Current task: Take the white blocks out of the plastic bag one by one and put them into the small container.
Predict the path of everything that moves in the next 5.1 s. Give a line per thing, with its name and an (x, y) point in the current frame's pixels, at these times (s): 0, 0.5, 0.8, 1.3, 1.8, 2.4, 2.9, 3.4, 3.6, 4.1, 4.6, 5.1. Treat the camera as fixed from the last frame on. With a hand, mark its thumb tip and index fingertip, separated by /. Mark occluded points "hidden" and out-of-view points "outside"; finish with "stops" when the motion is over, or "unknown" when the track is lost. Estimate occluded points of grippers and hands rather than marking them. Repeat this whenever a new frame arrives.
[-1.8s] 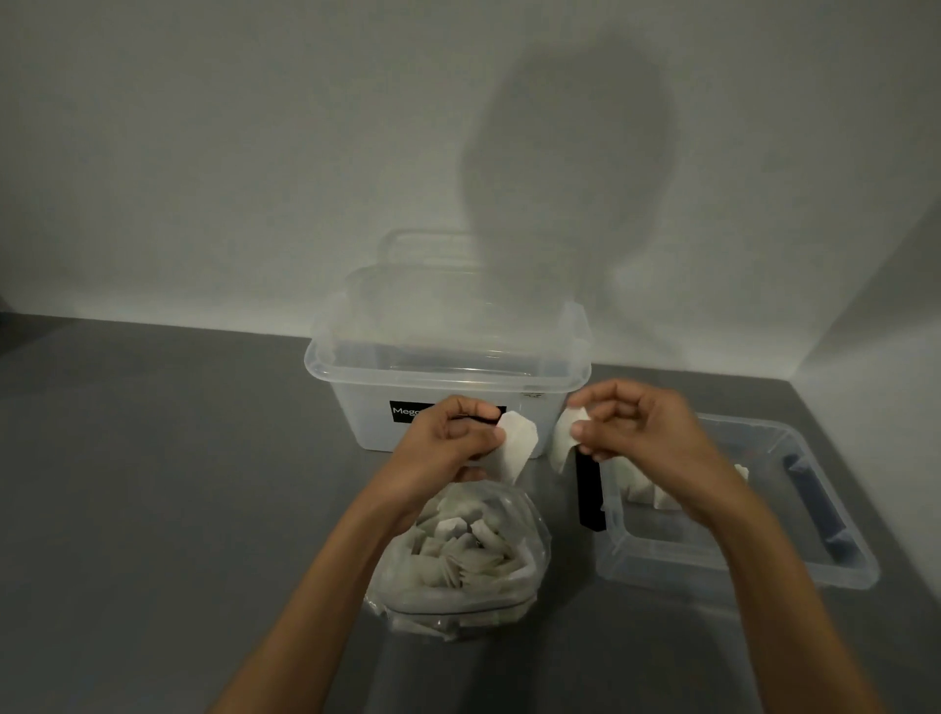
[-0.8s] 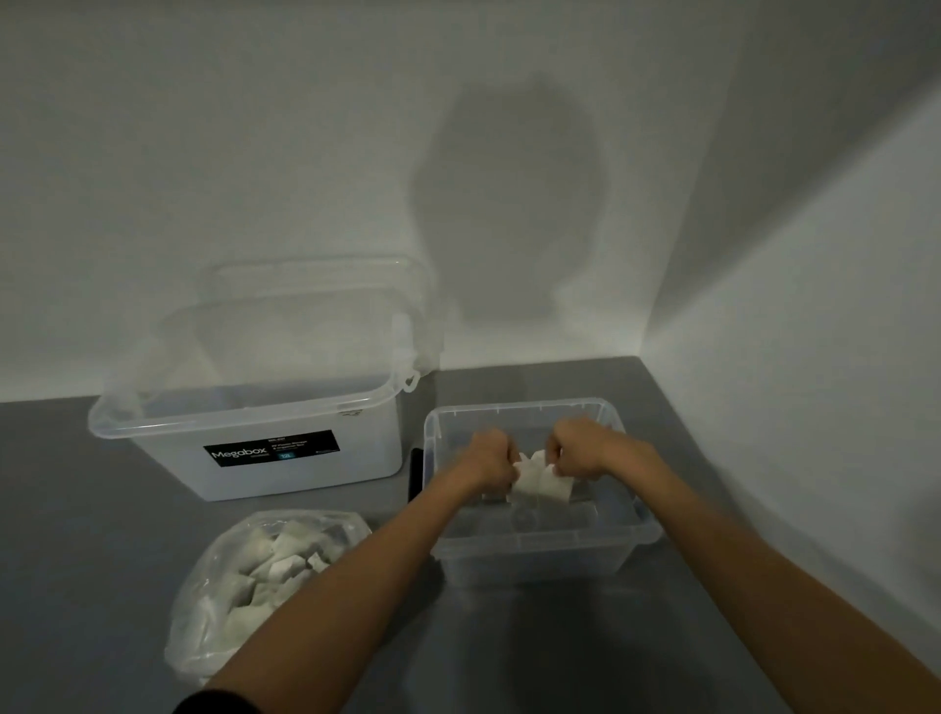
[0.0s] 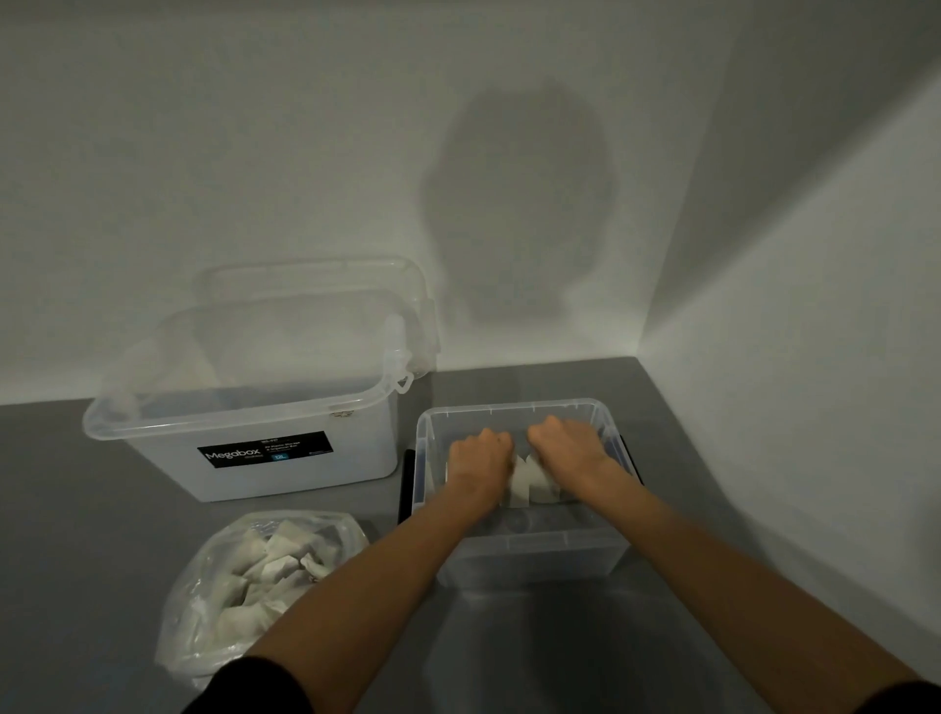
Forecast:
white tea bag: hidden hidden hidden hidden (295, 533) (266, 492) (260, 485) (311, 441) (339, 429) (456, 431) (474, 493) (480, 491)
white tea bag: hidden hidden hidden hidden (297, 539) (273, 494) (326, 470) (338, 499) (376, 469) (513, 436) (509, 482) (507, 491)
left hand: (500, 451)/(494, 443) (495, 429)/(486, 434) (371, 435)/(372, 435) (249, 527)/(257, 528) (267, 524)/(282, 520) (258, 511)/(282, 501) (261, 472)/(272, 472) (305, 428)/(324, 436) (328, 411)/(347, 427) (456, 435)/(458, 411) (478, 467)/(483, 465) (467, 452)/(474, 447)
right hand: (552, 442)/(542, 438) (524, 404)/(526, 408) (413, 419)/(415, 427) (294, 550)/(308, 546) (311, 522)/(306, 526) (289, 484)/(292, 478) (349, 457)/(346, 444) (345, 468)/(341, 453) (382, 457)/(379, 440) (512, 424)/(513, 428) (529, 469)/(516, 471) (496, 477)/(494, 471)

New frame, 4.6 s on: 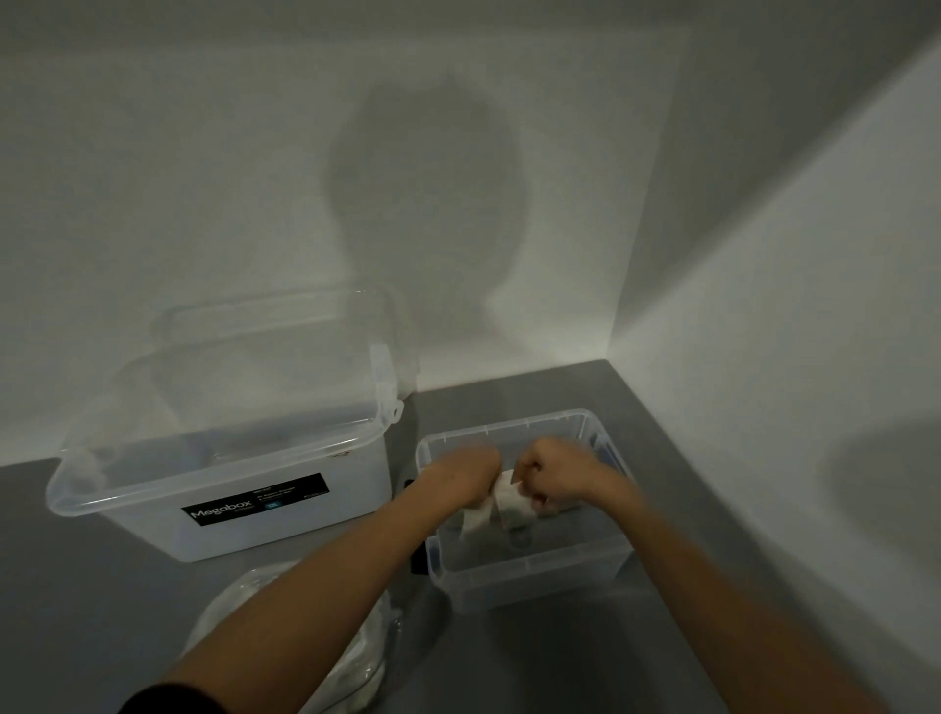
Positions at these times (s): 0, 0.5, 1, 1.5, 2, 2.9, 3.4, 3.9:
left hand: (480, 488)/(484, 485) (466, 474)/(471, 468) (465, 469)/(473, 456) (457, 439)/(449, 434) (318, 535)/(319, 535) (270, 616)/(279, 624) (272, 620)/(282, 632) (251, 570)/(279, 576)
right hand: (531, 484)/(518, 487) (497, 495)/(494, 489) (491, 480)/(497, 474) (504, 414)/(509, 427) (325, 518)/(323, 525) (342, 612)/(350, 623) (337, 616)/(351, 626) (318, 548)/(308, 557)

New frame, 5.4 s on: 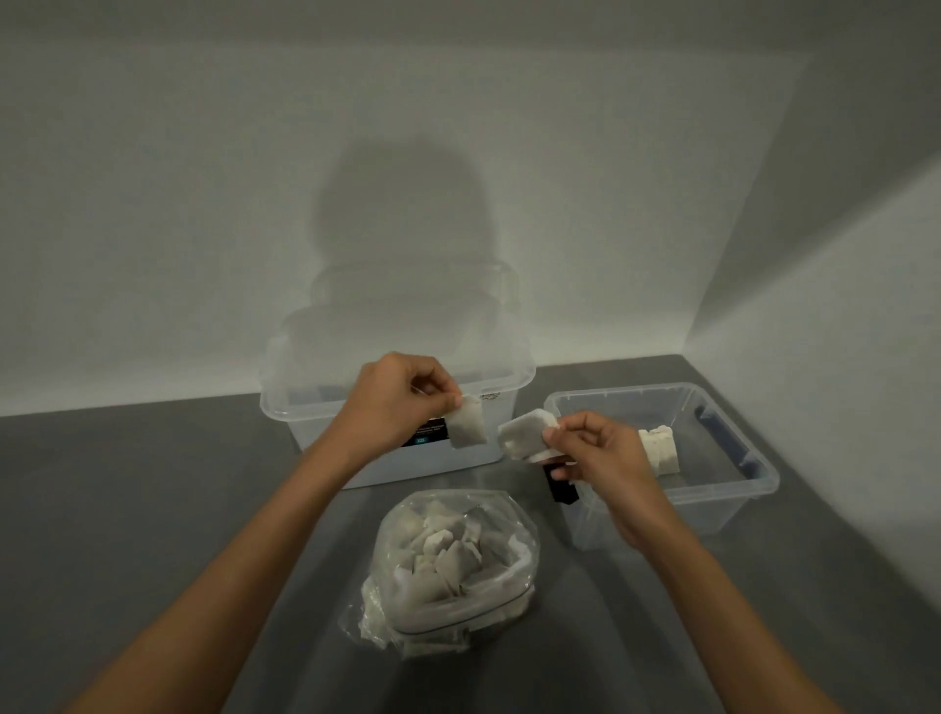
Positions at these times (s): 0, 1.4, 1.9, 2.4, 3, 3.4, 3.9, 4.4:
white tea bag: (466, 421) (603, 471) stops
white tea bag: (523, 436) (700, 403) (703, 406) (603, 466) (580, 479) (579, 468) stops
white tea bag: (532, 437) (704, 409) (708, 421) (697, 426) (689, 421) (697, 401) (686, 396) (678, 400)
left hand: (462, 399)/(457, 398) (608, 414)/(607, 423) (695, 411)/(699, 399) (599, 437)/(592, 440) (573, 440)/(572, 436) (662, 385)/(661, 401) (674, 397)/(667, 370) (657, 407)/(662, 380)
right hand: (544, 432)/(547, 435) (708, 409)/(703, 410) (691, 415)/(696, 416) (690, 417)/(692, 419) (692, 419)/(687, 417) (700, 418)/(697, 406) (699, 421)/(696, 401) (678, 384)/(670, 382)

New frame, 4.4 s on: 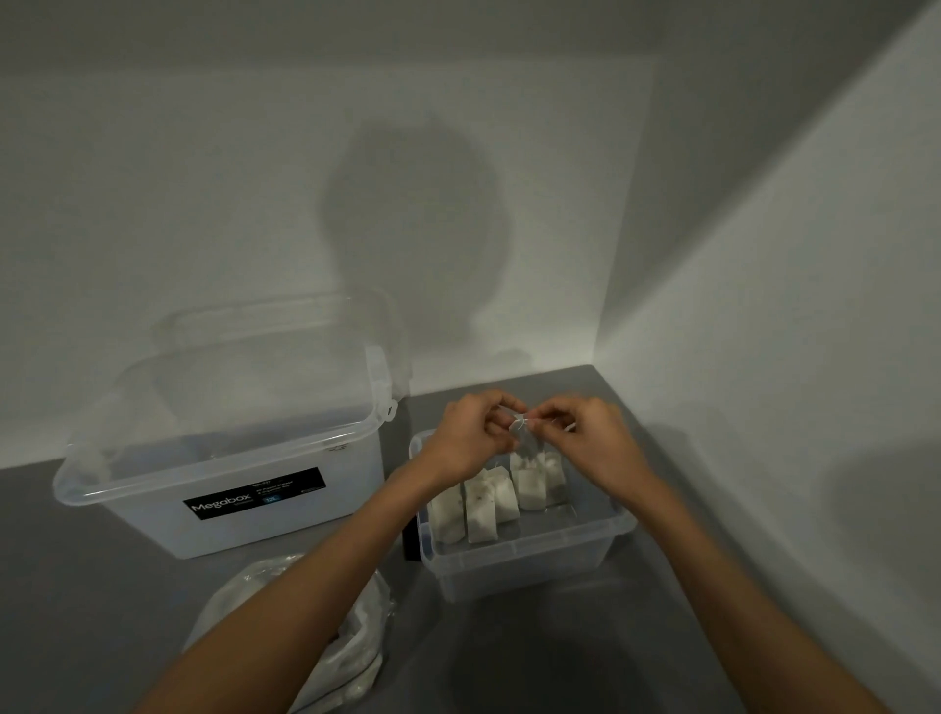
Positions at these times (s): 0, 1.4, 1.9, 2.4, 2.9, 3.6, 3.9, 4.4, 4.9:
white tea bag: (525, 440) (509, 513) stops
white tea bag: hidden hidden hidden hidden (281, 628) (268, 557) (264, 556) (252, 567) (237, 580)
left hand: (514, 445)/(522, 414) (437, 450)/(441, 437) (357, 476)/(368, 463) (259, 599)/(277, 591) (284, 605)/(286, 596) (281, 574)/(290, 559) (277, 574)/(280, 547) (233, 554)/(240, 546) (224, 569)/(225, 561)
right hand: (529, 421)/(523, 418) (513, 479)/(509, 484) (416, 430)/(410, 435) (309, 592)/(289, 602) (291, 605)/(297, 604) (282, 543)/(286, 540) (275, 537)/(275, 532) (303, 549)/(287, 544) (338, 603)/(335, 602)

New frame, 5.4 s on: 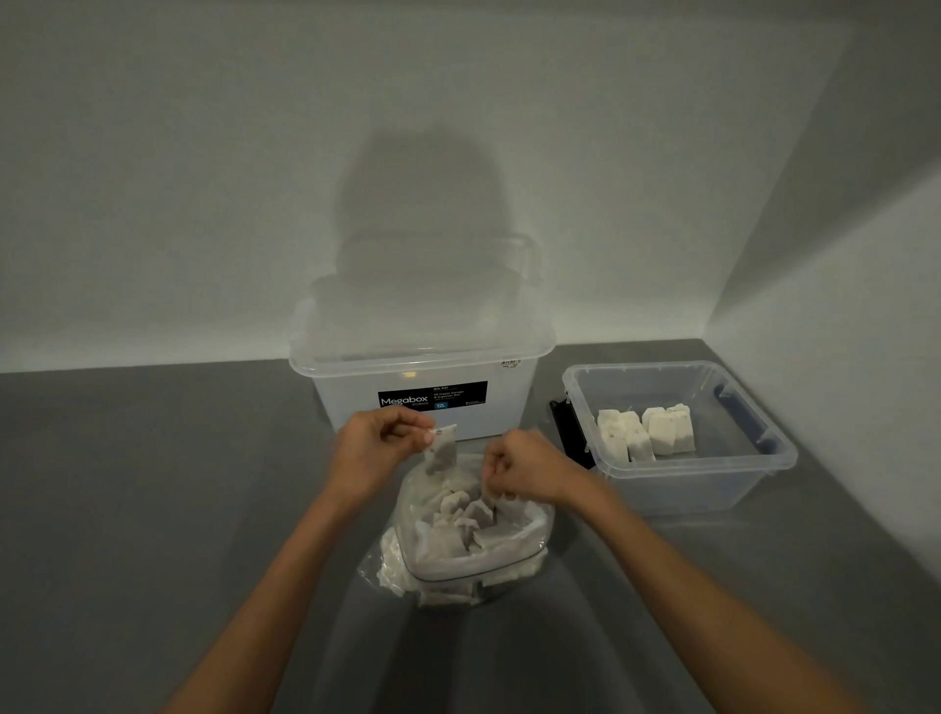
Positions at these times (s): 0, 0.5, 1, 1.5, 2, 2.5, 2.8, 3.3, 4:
white tea bag: (441, 449) (444, 451) (464, 433) (613, 386) (663, 405) (670, 414) (680, 440) (667, 452) (665, 443)
white tea bag: hidden (484, 512) (528, 432) (679, 363) (673, 434) (689, 441) stops
left hand: (432, 439)/(433, 425) (434, 438)/(440, 429) (448, 418)/(456, 405) (598, 362)/(604, 362) (650, 385)/(655, 386) (650, 399)/(659, 397) (681, 414)/(692, 417) (674, 414)/(671, 420) (646, 366)/(644, 360)
right hand: (500, 480)/(492, 485) (495, 506)/(494, 508) (537, 401)/(531, 402) (692, 338)/(679, 343) (677, 409)/(667, 416) (689, 376)/(683, 388) (718, 358)/(712, 366) (727, 372)/(716, 378) (673, 361)/(660, 364)

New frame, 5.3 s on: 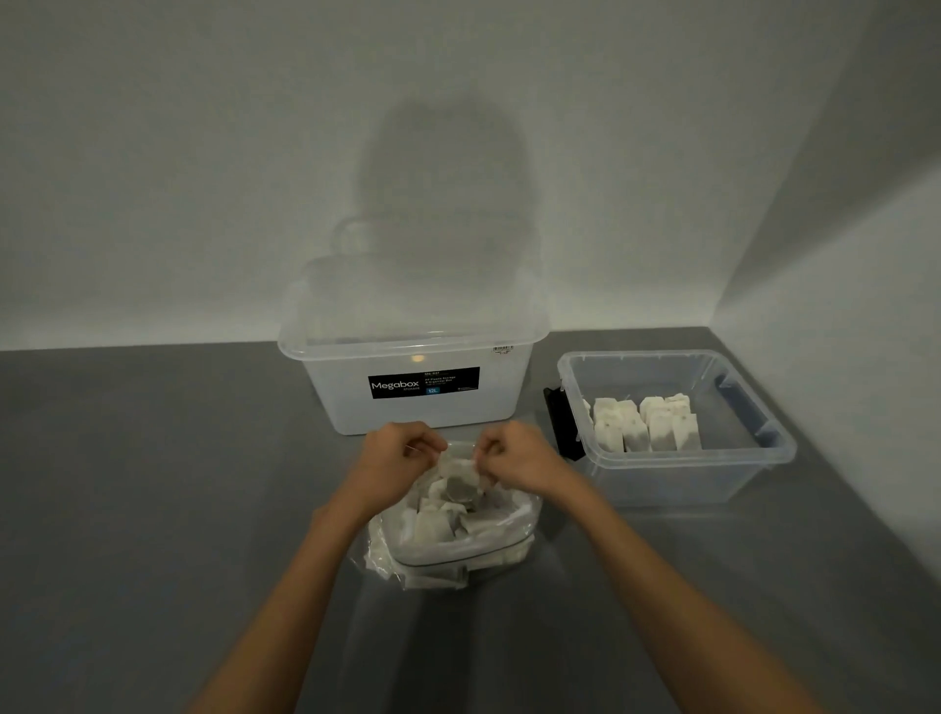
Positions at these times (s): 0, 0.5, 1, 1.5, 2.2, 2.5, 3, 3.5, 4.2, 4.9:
white tea bag: (462, 478) (465, 428) (461, 435) (458, 430) (421, 430) (475, 392) (645, 345) (678, 422) (643, 446) (697, 425)
white tea bag: hidden hidden hidden hidden (460, 469) (509, 391) (667, 333) (707, 423) (674, 437) (718, 412)
left hand: (429, 457)/(445, 451) (446, 438)/(443, 430) (463, 413)/(472, 405) (459, 410)/(462, 409) (411, 413)/(428, 419) (473, 381)/(480, 381) (648, 339)/(644, 340) (662, 408)/(662, 407) (648, 425)/(641, 421) (632, 360)/(622, 355)
right hand: (485, 461)/(477, 465) (490, 433)/(488, 431) (465, 449)/(468, 449) (474, 448)/(469, 437) (476, 456)/(471, 453) (527, 385)/(523, 380) (656, 323)/(653, 322) (712, 390)/(696, 393) (682, 403)/(669, 402) (643, 342)/(641, 343)

